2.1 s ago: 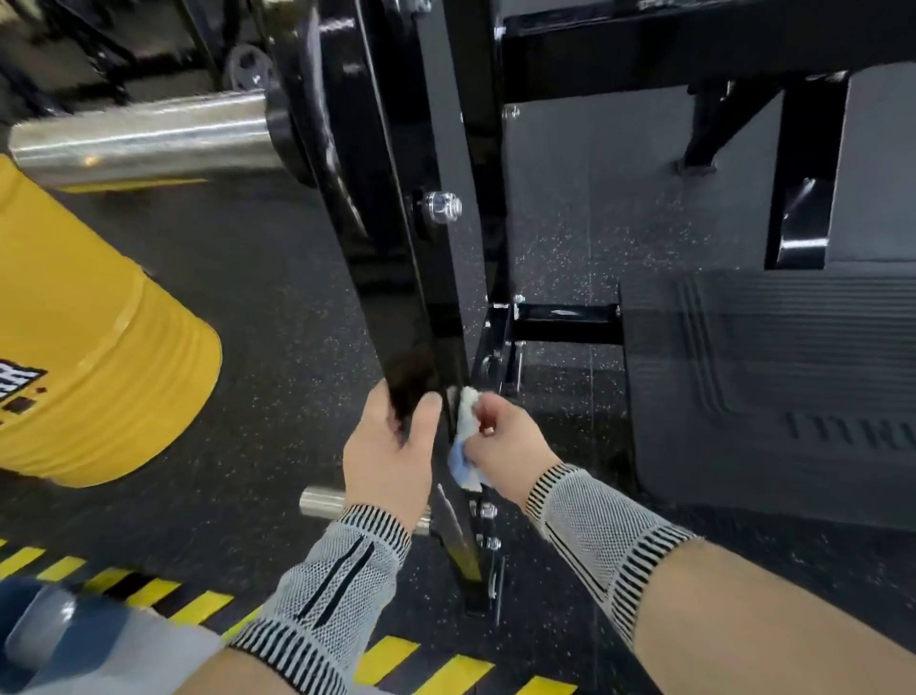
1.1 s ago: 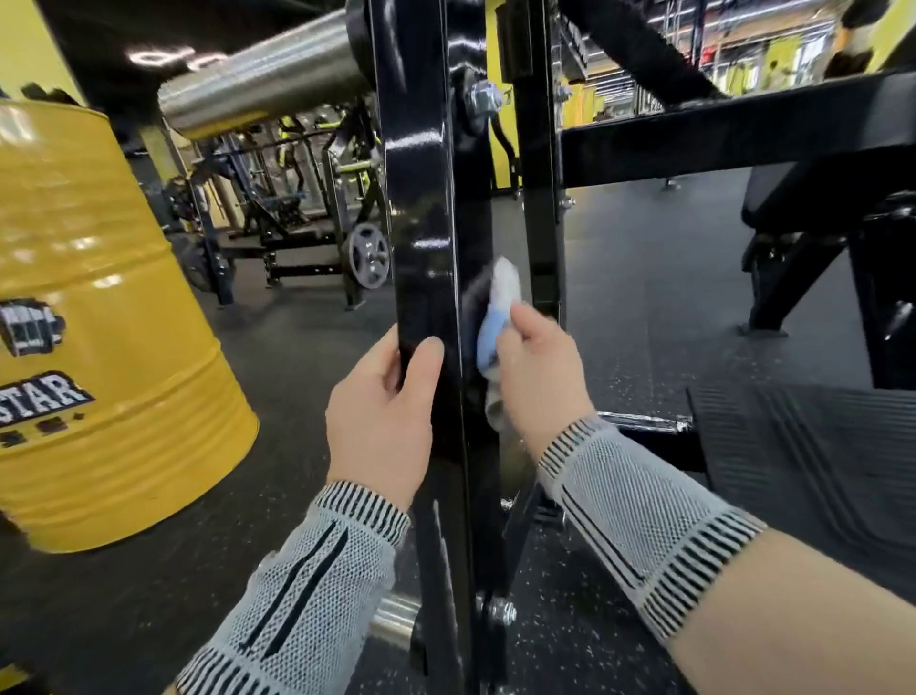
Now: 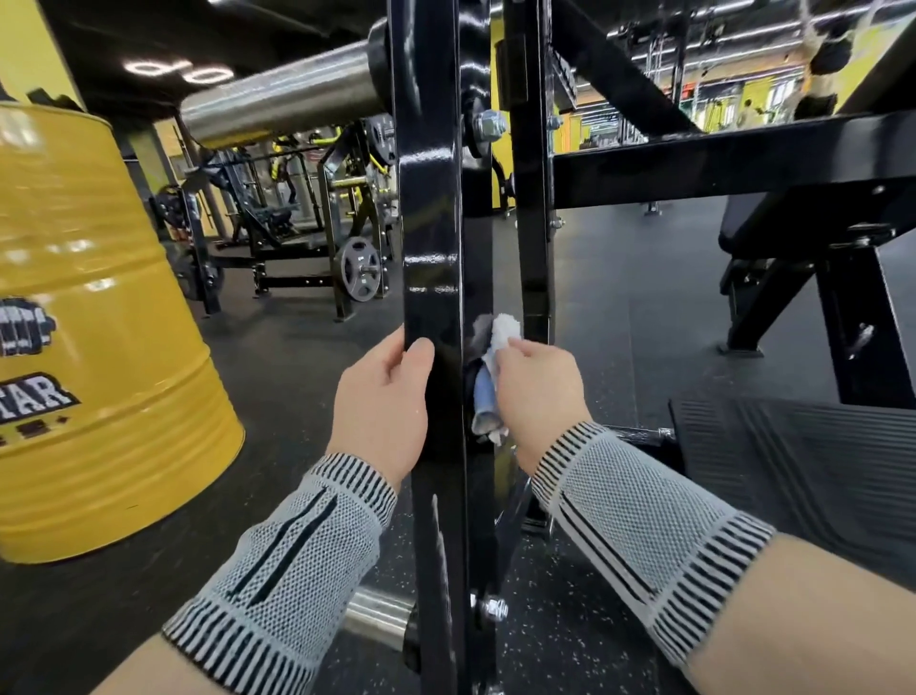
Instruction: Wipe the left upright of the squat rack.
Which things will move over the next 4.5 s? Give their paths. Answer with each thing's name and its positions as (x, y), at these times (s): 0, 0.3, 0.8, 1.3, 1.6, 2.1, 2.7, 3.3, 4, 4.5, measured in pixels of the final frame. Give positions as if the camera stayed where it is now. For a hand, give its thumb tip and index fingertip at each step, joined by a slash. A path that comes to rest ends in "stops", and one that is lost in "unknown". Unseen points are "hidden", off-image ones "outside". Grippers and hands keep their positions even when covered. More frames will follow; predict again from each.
white and blue cloth: (491, 378) (490, 370) (490, 522) (481, 486) (489, 542) (486, 526) (480, 597) (491, 658) (484, 683) outside
left hand: (428, 334)/(459, 321) (405, 361)/(432, 363) (409, 413)/(444, 443) (418, 431)/(453, 445) (430, 492)/(447, 483) (435, 587)/(433, 533) (458, 611)/(449, 558) outside/(430, 641) outside outside
right hand: (503, 344)/(483, 365) (502, 355)/(488, 359) (501, 501)/(483, 516) (495, 475)/(496, 461) (503, 530)/(484, 527) (493, 515)/(498, 490) (478, 601)/(484, 590) (490, 642)/(493, 623) (491, 676)/(491, 650) outside

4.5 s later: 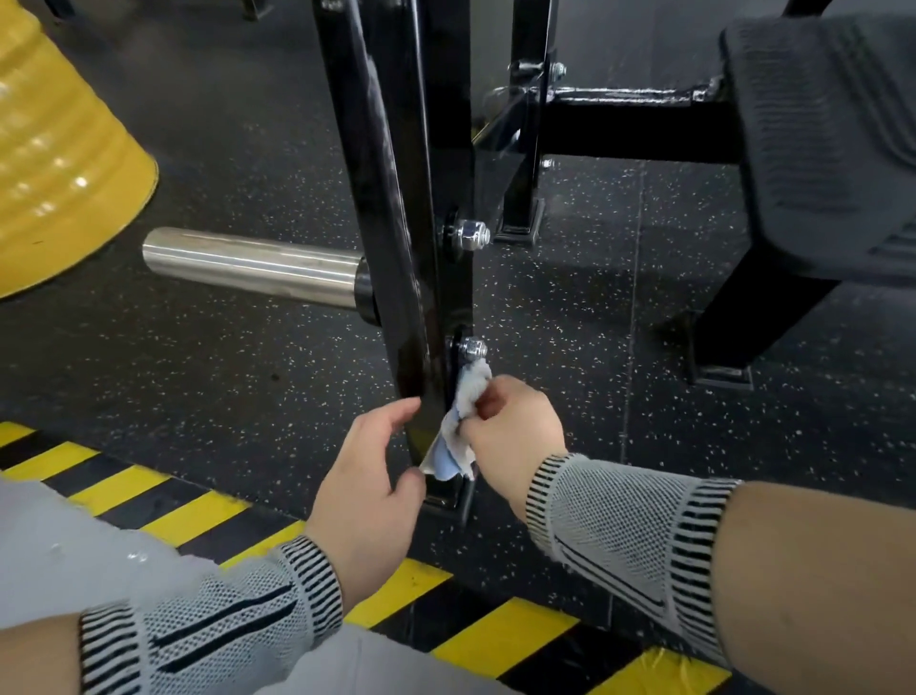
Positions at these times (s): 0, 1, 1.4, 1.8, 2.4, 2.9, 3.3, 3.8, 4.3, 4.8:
white and blue cloth: (457, 421) (474, 443) (470, 463) (459, 446) (417, 466) (408, 405) (396, 332) (392, 295) (404, 321) (381, 187)
left hand: (415, 462)/(426, 394) (431, 497)/(445, 450) (413, 504)/(429, 461) (373, 484)/(402, 454) (367, 489)/(402, 454) (358, 446)/(389, 414) (348, 423)/(378, 393) (336, 378)/(362, 345) (300, 280)/(320, 211) (265, 138)/(312, 80)
right hand: (468, 416)/(465, 407) (484, 431)/(486, 428) (476, 464)/(475, 461) (464, 452)/(462, 441) (443, 520)/(417, 477) (449, 473)/(417, 420) (448, 392)/(408, 340) (446, 380)/(390, 312) (455, 396)/(407, 331) (461, 264)/(384, 170)

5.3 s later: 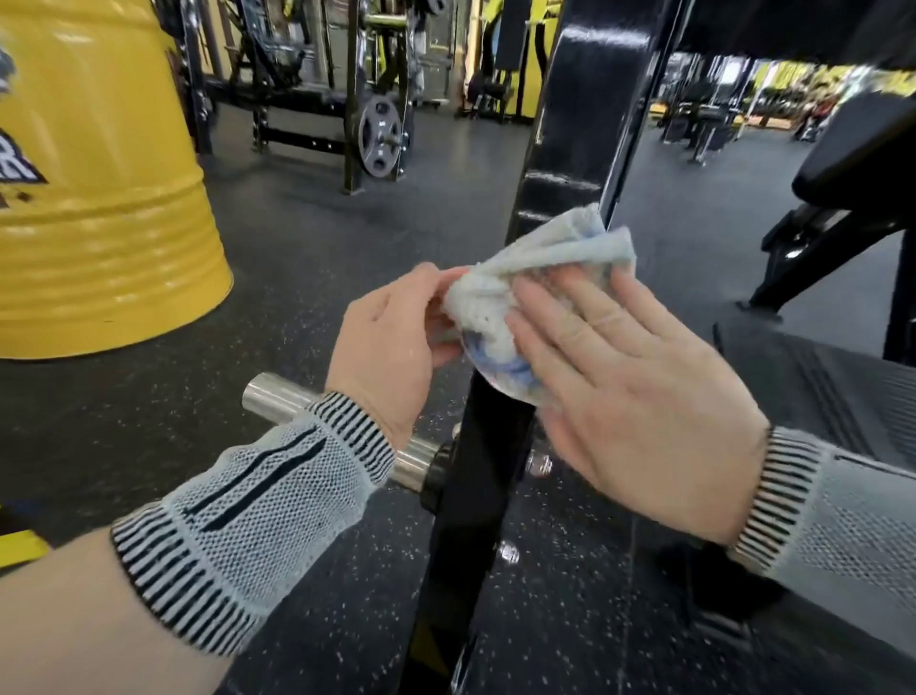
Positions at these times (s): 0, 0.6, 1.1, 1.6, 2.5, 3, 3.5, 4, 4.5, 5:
white and blue cloth: (522, 294) (493, 380) (537, 199) (513, 339) (541, 138) (541, 153) (561, 140) outside outside outside
left hand: (429, 271)/(483, 280) (443, 175)/(511, 195) (447, 144)/(517, 166) (454, 133)/(529, 156) (461, 134)/(520, 144) (436, 129)/(509, 153) outside outside outside outside
right hand: (545, 386)/(529, 296) (557, 436)/(514, 375) (573, 277)/(547, 201) (554, 408)/(528, 351) (583, 127)/(548, 124) (606, 227)/(553, 196) (647, 162)/(581, 170) outside outside outside

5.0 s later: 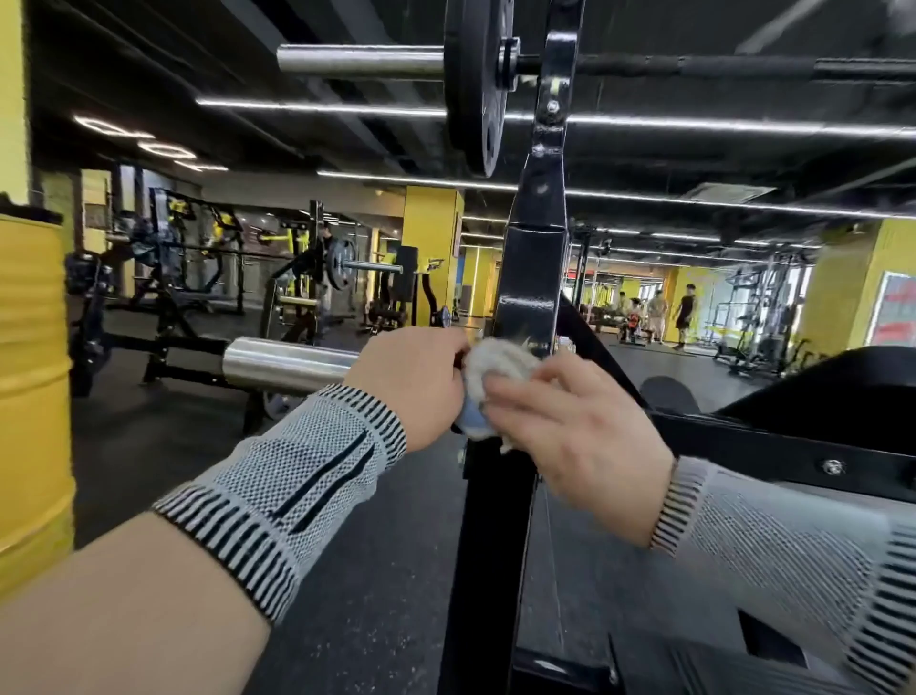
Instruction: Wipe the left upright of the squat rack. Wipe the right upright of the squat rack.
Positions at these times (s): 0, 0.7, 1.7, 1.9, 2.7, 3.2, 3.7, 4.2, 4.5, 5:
white and blue cloth: (490, 381) (507, 289) (489, 365) (523, 287) (497, 368) (507, 504) (542, 268) hidden (357, 12) (340, 89)
left hand: (455, 358)/(461, 365) (457, 346)/(467, 358) (449, 384)/(461, 379) (446, 389)/(462, 367) (442, 399)/(465, 340) (456, 442)/(450, 398) (540, 207)/(508, 284) unknown
right hand: (505, 413)/(489, 401) (514, 338)/(514, 321) (524, 394)/(489, 369) (539, 238)/(528, 222) (549, 376)/(508, 353) (587, 554)/(527, 498) (540, 220)/(542, 241) unknown

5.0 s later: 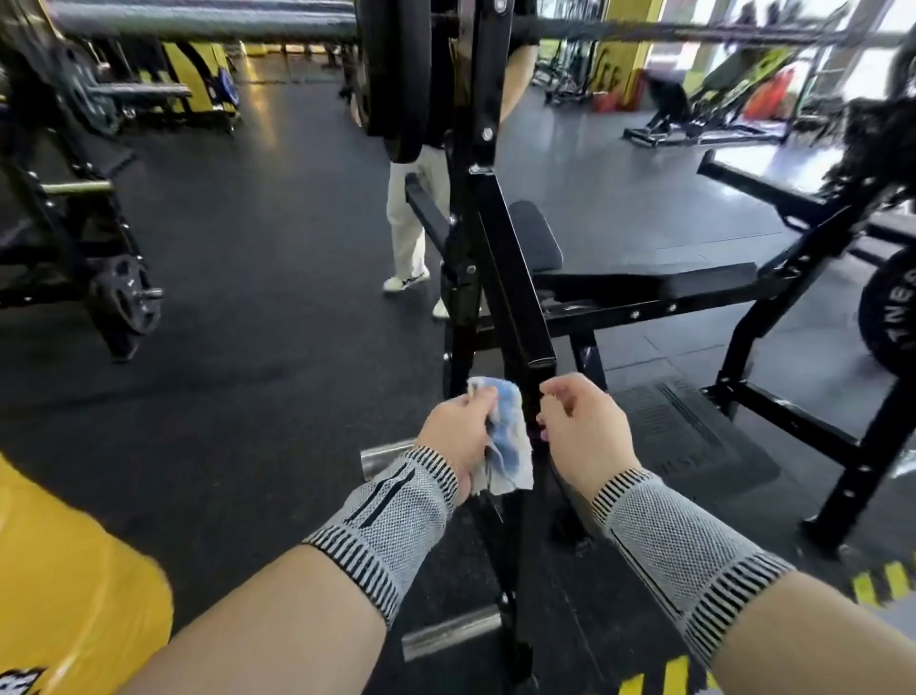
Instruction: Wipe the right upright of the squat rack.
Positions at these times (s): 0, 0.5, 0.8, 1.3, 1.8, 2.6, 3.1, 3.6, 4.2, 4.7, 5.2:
white and blue cloth: (502, 434) (466, 306) (477, 273) (453, 201) (465, 247) (495, 357) (496, 346) (520, 441) (492, 413) (502, 410) (510, 466)
left hand: (497, 391)/(507, 416) (459, 285)/(465, 305) (495, 247)/(505, 282) (484, 187)/(468, 193) (493, 225)/(485, 259) (532, 324)/(531, 357) (527, 330)/(521, 353) (510, 425)/(517, 427) (478, 397)/(485, 391) (489, 395)/(493, 398) (505, 456)/(516, 458)
right hand: (549, 396)/(536, 387) (511, 302)/(515, 273) (515, 272)/(518, 262) (513, 268)/(521, 243) (536, 292)/(534, 272) (567, 396)/(561, 389) (570, 455)/(562, 448) (555, 461)/(545, 451) (545, 482)/(535, 475) (536, 480)/(525, 475) (529, 486)/(522, 477)

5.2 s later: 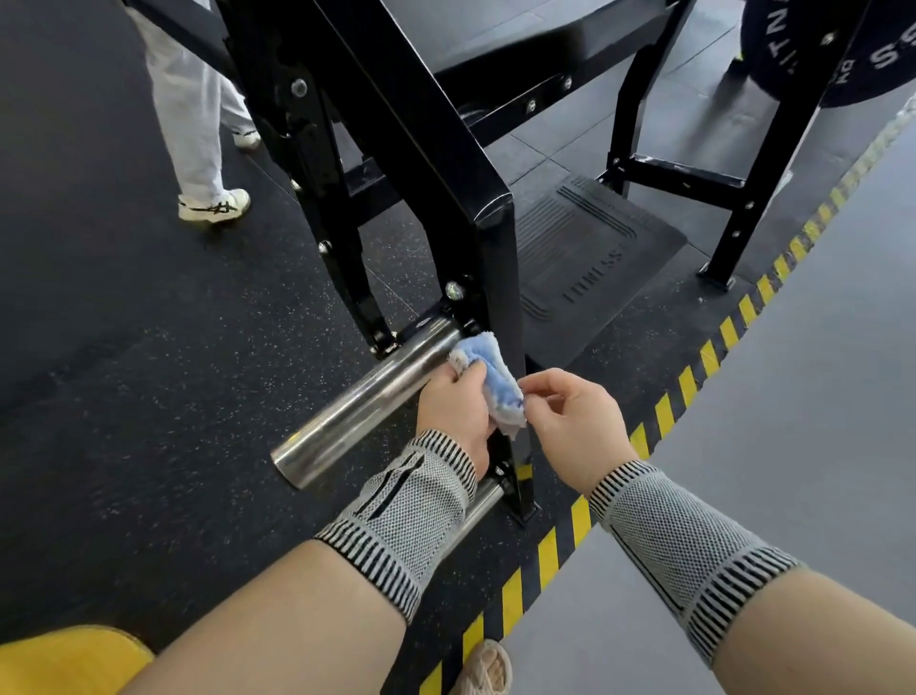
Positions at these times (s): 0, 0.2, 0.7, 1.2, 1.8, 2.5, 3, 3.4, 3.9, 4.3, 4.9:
white and blue cloth: (492, 378) (502, 392) (470, 379) (466, 397) (465, 373) (465, 386) (475, 422) (482, 440) (492, 470) (499, 475) (535, 502)
left hand: (482, 369)/(496, 364) (492, 387)/(517, 390) (463, 406)/(474, 391) (451, 378)/(475, 383) (450, 374)/(475, 375) (450, 405)/(478, 410) (455, 424)/(482, 427) (460, 434)/(483, 444) (462, 441)/(483, 449) (466, 445)/(485, 454) (518, 538)/(525, 534)
right hand: (530, 394)/(514, 386) (500, 405)/(499, 378) (488, 404)/(485, 387) (482, 417)/(484, 407) (481, 386)/(483, 371) (486, 407)/(485, 386) (494, 445)/(492, 420) (500, 458)/(498, 436) (504, 484)/(504, 463) (514, 493)/(511, 471) (551, 524)/(544, 510)

